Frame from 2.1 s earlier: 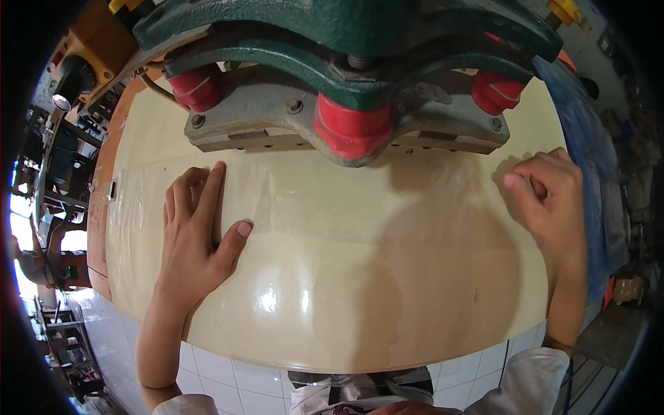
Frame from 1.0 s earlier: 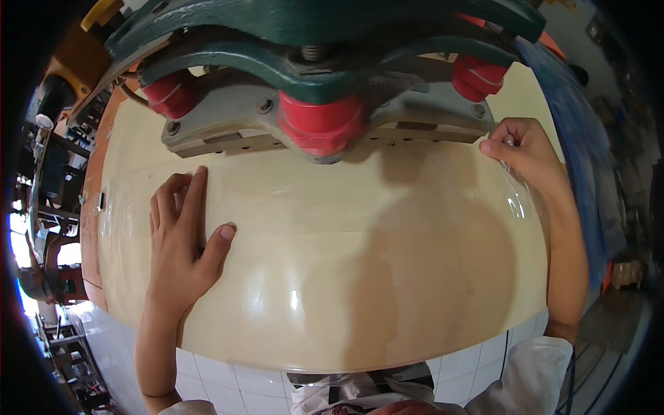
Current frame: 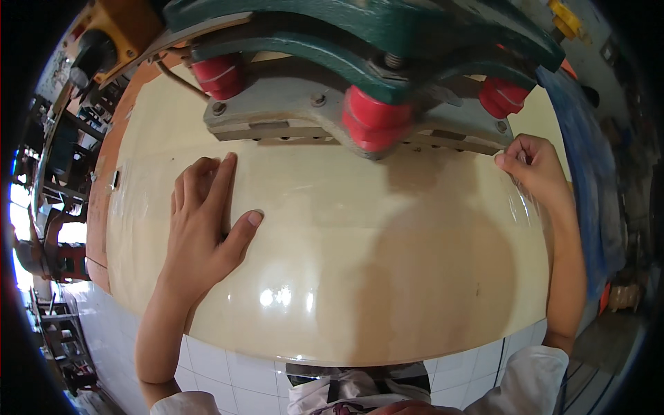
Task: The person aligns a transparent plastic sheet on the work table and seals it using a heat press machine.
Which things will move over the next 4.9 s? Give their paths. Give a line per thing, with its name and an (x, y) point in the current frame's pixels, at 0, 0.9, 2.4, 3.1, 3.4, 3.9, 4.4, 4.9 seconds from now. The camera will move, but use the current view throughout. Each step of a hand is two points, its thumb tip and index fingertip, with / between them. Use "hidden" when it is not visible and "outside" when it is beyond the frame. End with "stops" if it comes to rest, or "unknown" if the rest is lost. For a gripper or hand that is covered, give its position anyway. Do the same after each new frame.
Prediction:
transparent plastic sheet: (348, 244) (318, 248) (341, 243) (339, 244) (343, 246) (315, 250) (326, 250) (376, 242)
left hand: (252, 216)/(227, 159) (260, 215)/(228, 155) (258, 216)/(230, 157) (255, 215)/(230, 155) (256, 213)/(230, 154) (258, 198)/(235, 154) (158, 169)/(146, 161) (140, 167)/(133, 160)
right hand: (499, 163)/(510, 166) (369, 280)/(355, 216) unknown

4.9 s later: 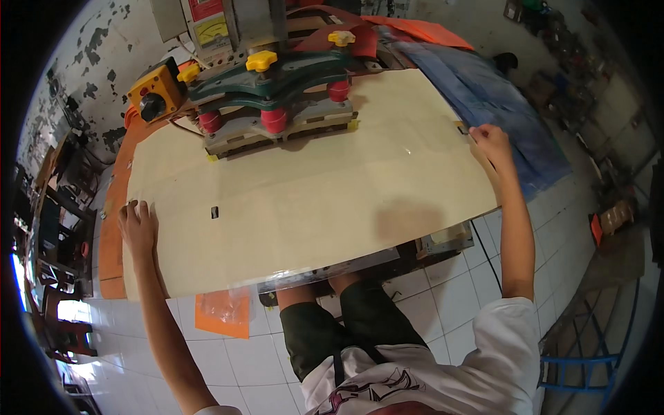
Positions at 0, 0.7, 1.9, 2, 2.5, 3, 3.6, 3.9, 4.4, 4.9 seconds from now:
transparent plastic sheet: (306, 207) (302, 208) (291, 208) (288, 206) (286, 214) (285, 215) stops
left hand: (140, 206)/(133, 205) (137, 210)/(131, 209) (133, 211)/(126, 207) (133, 213)/(126, 209) (136, 239)/(139, 242) (143, 234)/(142, 235) (208, 189)/(211, 179) (209, 194)/(213, 183) (225, 218)/(218, 179) (235, 227)/(229, 186)
right hand: (464, 129)/(472, 131) (469, 136)/(478, 125) (450, 147)/(455, 130) (455, 146)/(458, 129) (470, 160)/(474, 177) (461, 159)/(465, 170) (365, 168)/(356, 146) (364, 169)/(357, 149) stops

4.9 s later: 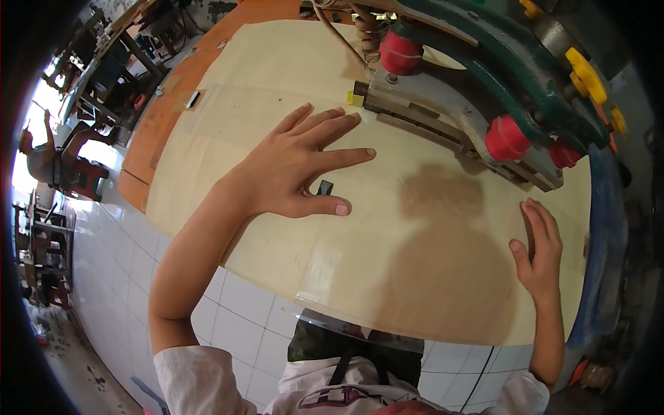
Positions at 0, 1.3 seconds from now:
left hand: (349, 215)/(369, 152) (387, 309)/(408, 239)

